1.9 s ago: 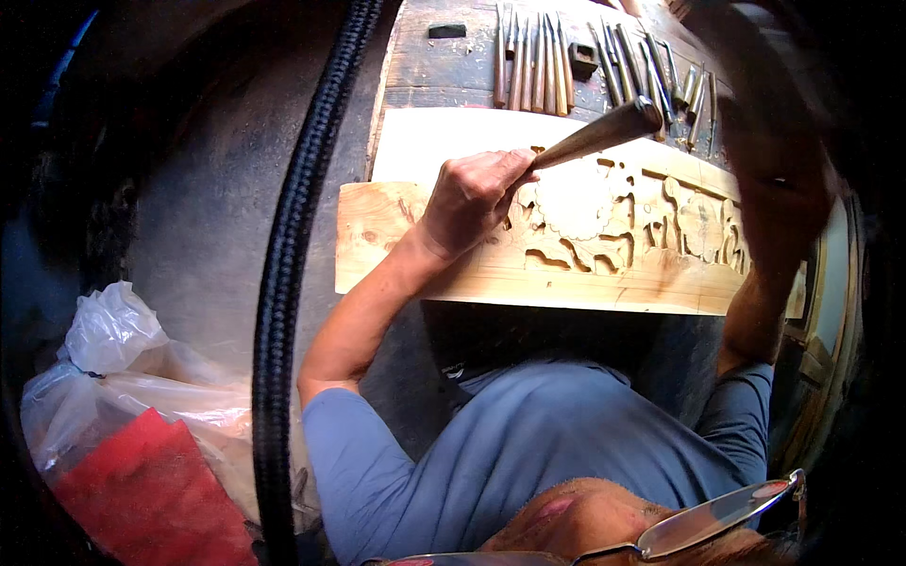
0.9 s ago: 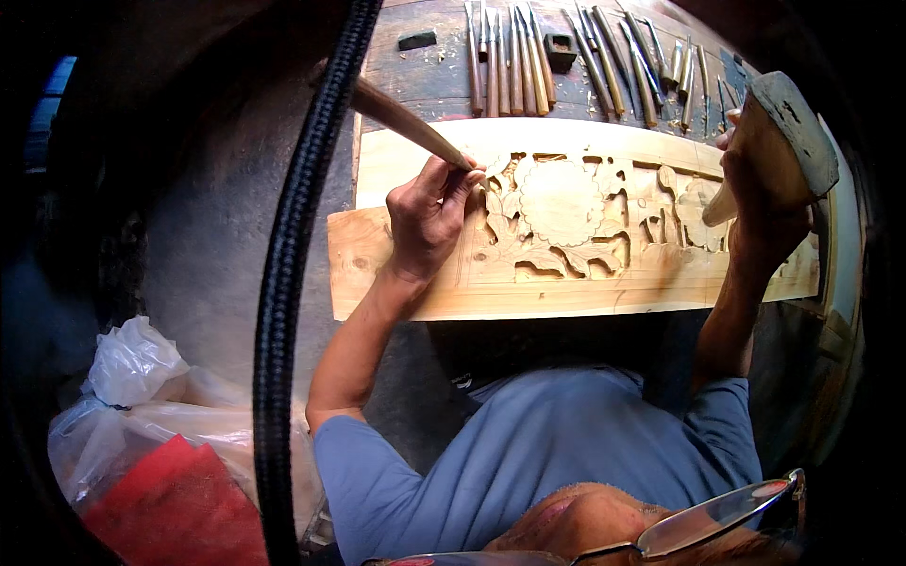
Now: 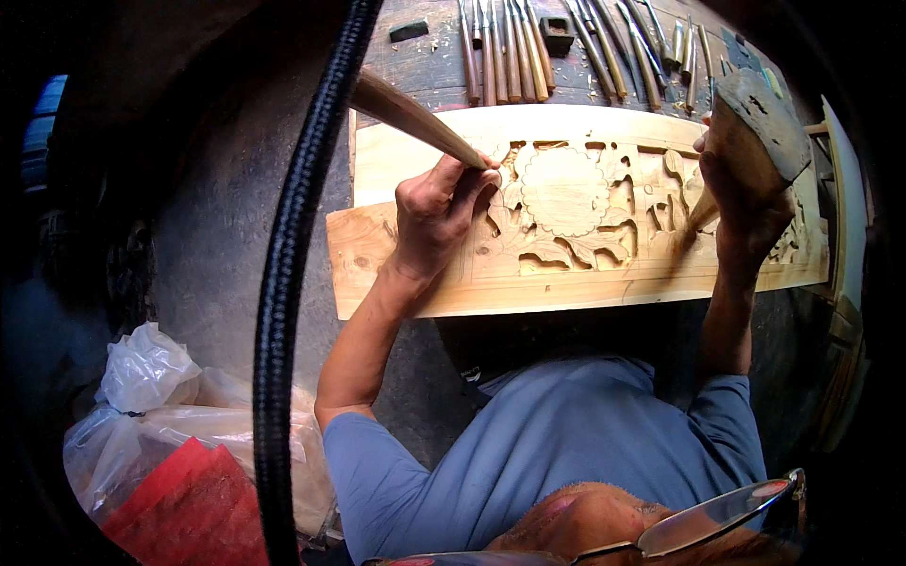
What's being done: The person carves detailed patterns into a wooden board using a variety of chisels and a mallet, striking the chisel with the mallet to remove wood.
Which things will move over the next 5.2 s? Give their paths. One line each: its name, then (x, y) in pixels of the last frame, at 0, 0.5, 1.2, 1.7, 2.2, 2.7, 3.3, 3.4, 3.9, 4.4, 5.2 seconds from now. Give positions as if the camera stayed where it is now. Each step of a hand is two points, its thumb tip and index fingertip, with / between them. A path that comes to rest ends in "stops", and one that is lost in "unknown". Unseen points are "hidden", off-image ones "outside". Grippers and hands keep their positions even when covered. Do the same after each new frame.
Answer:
wooden mallet: (750, 141) (784, 162) (783, 168) (775, 161) hidden (813, 160) (812, 148) (793, 156) (776, 150) (779, 155) (799, 74)
large chisel with long brown wooden handle: (425, 127) (449, 106) (446, 103) (459, 98) (584, 133) (599, 155) (379, 111) (377, 112) (422, 100) (441, 100) (540, 137)
left hand: (492, 176)/(492, 157) (501, 173)/(495, 154) (502, 170)/(491, 157) (506, 172)/(495, 159) (522, 174)/(524, 156) (507, 179)/(525, 158) (472, 148)/(466, 136) (468, 154)/(464, 142) (491, 170)/(490, 154) (496, 168)/(492, 156) (508, 180)/(503, 167)
right hand: (708, 160)/(729, 127) (725, 167)/(758, 139) (722, 173)/(766, 141) (717, 173)/(760, 142) unknown

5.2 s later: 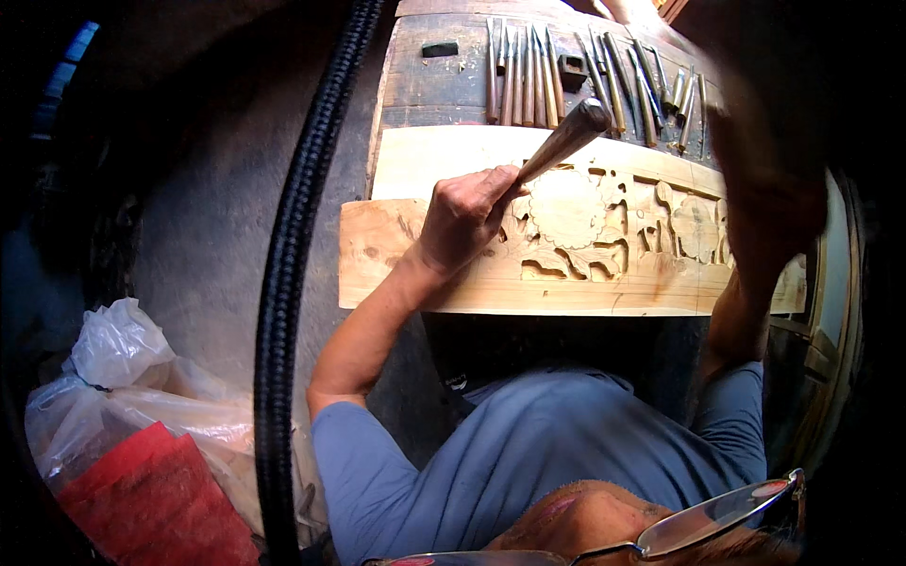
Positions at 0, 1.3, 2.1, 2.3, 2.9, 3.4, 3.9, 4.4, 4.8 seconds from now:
wooden mallet: (772, 99) (666, 196) (650, 192) (650, 196) (664, 193) stops
large chisel with long brown wooden handle: (559, 146) (454, 54) (470, 75) stops
left hand: (520, 191)/(518, 178) (422, 32)/(428, 22) (462, 51)/(476, 44) (472, 52)/(489, 45) (496, 52)/(497, 51) (516, 71)/(507, 68) (511, 63)/(499, 61) (467, 44)/(454, 44) (569, 83)/(563, 77)
right hand: (713, 132)/(749, 91) (650, 195)/(666, 160) (647, 211)/(670, 165) (649, 217)/(669, 171) (642, 209)/(667, 164) stops

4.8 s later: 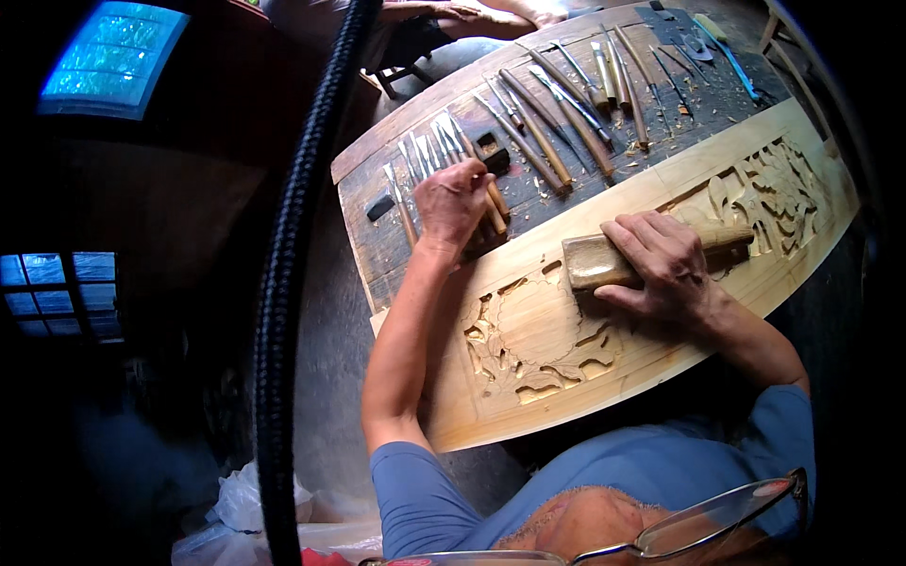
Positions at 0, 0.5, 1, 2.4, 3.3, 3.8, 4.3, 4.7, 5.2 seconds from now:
wooden mallet: (626, 258) (620, 255) (621, 257) (621, 253) (621, 254) (684, 186) (569, 205) (432, 292) (402, 300)
slim dark chisel with short reddish handle: (578, 109) (578, 109) (607, 148) (454, 117) (410, 296) (436, 326) (434, 322) (438, 317) (449, 321)
left hand: (492, 175)/(484, 173) (525, 133)/(524, 128) (600, 137)/(600, 138) (452, 107)/(441, 100) (431, 302)/(432, 293) (456, 335)/(452, 324) (459, 332)/(453, 323) (461, 330)/(458, 323) (474, 330)/(462, 328)
right hand: (605, 287)/(615, 226) (604, 289)/(608, 226) (605, 290)/(608, 228) (607, 283)/(611, 221) (614, 280)/(611, 214) (719, 153)/(636, 129) (569, 251)/(548, 193) (443, 276)/(383, 246) (416, 293)/(348, 286)

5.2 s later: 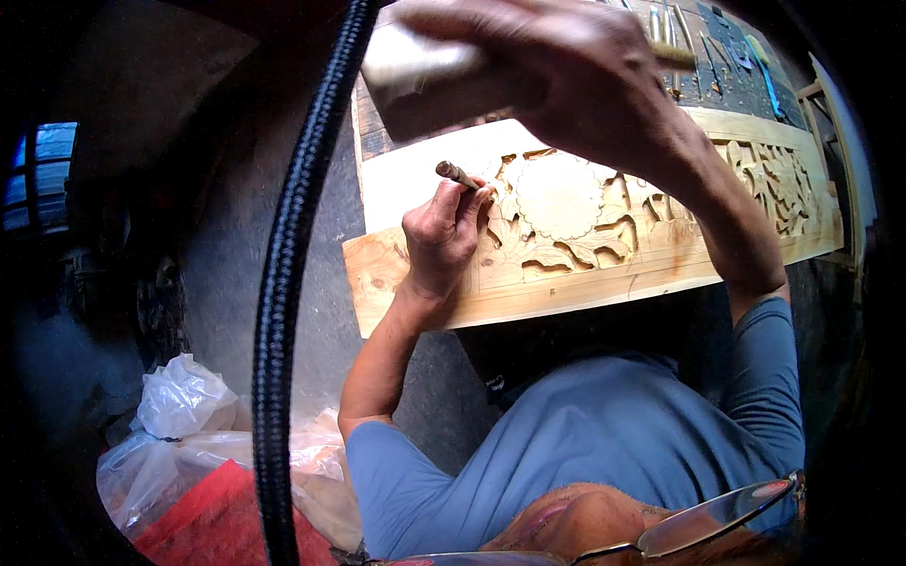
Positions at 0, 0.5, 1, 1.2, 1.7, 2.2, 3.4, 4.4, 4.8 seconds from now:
wooden mallet: (467, 74) (522, 111) (518, 117) (511, 71) (505, 130) (516, 122) (535, 103) (543, 94) (531, 130)
slim dark chisel with short reddish handle: (462, 178) (440, 172) (449, 173) (458, 176) (450, 174) (442, 171) (421, 155) (459, 169) (494, 185)
left hand: (490, 190)/(479, 183) (469, 182)/(470, 180) (476, 189)/(474, 182) (486, 191)/(479, 183) (490, 194)/(481, 187) (474, 186)/(472, 182) (448, 160)/(429, 149) (490, 185)/(468, 179) (504, 198)/(491, 186)
right hand: (480, 78)/(418, 34) (521, 110)/(479, 48) (518, 120)/(477, 58) (512, 115)/(479, 31) (517, 119)/(462, 82) (523, 123)/(482, 64) (547, 97)/(503, 52) (557, 114)/(524, 47) (551, 108)/(500, 83)

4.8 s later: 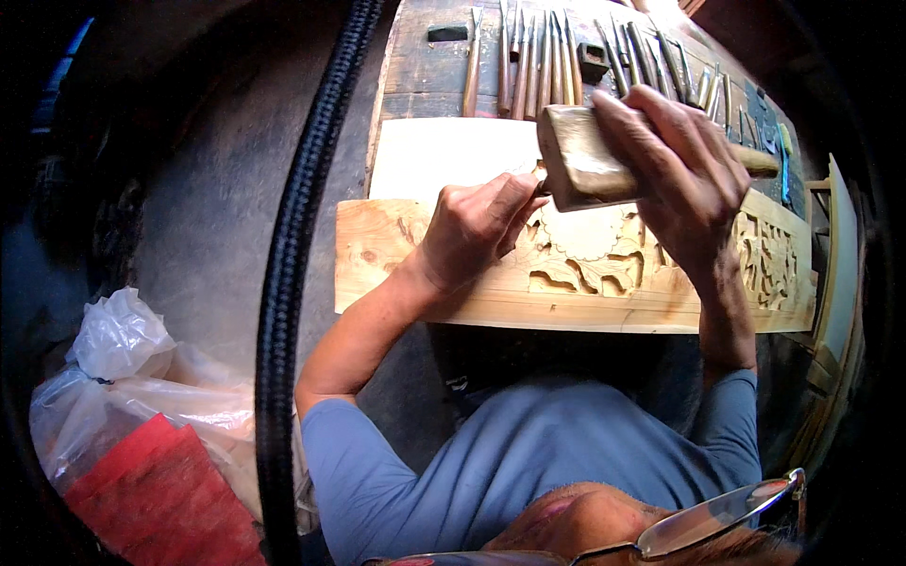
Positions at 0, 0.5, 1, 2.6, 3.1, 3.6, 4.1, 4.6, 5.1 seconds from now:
wooden mallet: (609, 156) (627, 152) (641, 143) (648, 141) (632, 138) (644, 146) stops
slim dark chisel with short reddish handle: (539, 188) (473, 147) (469, 144) (498, 246) (498, 246) (471, 273) (499, 110) (494, 134) (487, 134)
left hand: (541, 202)/(535, 187) (488, 154)/(478, 140) (496, 167)/(490, 156) (458, 151)/(468, 147) (458, 252)/(472, 240) (463, 343)/(471, 328) (455, 138)/(439, 97) (471, 138)/(455, 96) (488, 139)/(485, 131)
right hand: (632, 140)/(602, 100) (644, 138)/(633, 103) (653, 142)/(653, 99) (642, 153)/(654, 100) (638, 156)/(634, 97) (651, 169)/(650, 113) stops

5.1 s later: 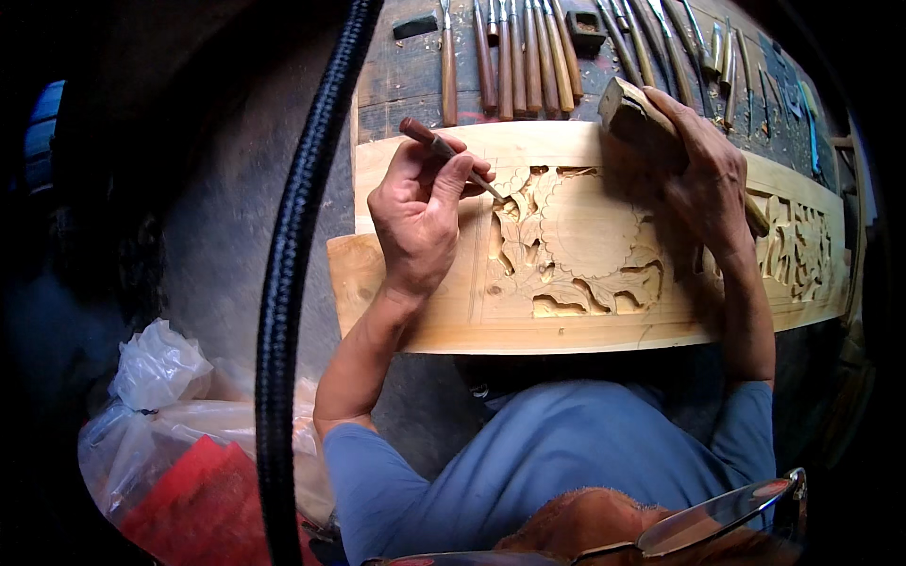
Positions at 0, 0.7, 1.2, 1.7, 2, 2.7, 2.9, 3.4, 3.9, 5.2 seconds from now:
wooden mallet: (651, 127) (653, 130) (654, 129) (653, 129) (653, 132) (652, 129) (654, 126) (654, 126) (659, 126) (509, 51)
slim dark chisel with short reddish handle: (450, 157) (440, 164) (448, 163) (452, 164) (467, 179) (455, 160) (452, 157) (480, 149) (480, 154) (480, 141)
left hand: (465, 156)/(463, 147) (440, 143)/(442, 144) (461, 151)/(458, 150) (471, 155)/(453, 153) (498, 183)/(475, 175) (474, 146)/(459, 143) (476, 144)/(466, 142) (493, 133)/(487, 134) (493, 129)/(488, 127) (506, 141)/(500, 139)
right hand: (672, 154)/(652, 90) (670, 150)/(654, 91) (669, 152)/(654, 91) (671, 150)/(655, 90) (673, 153)/(651, 90) (670, 151)/(654, 91) (671, 151)/(655, 92) (673, 153)/(656, 93) (671, 148)/(652, 87) (522, 40)/(487, 23)

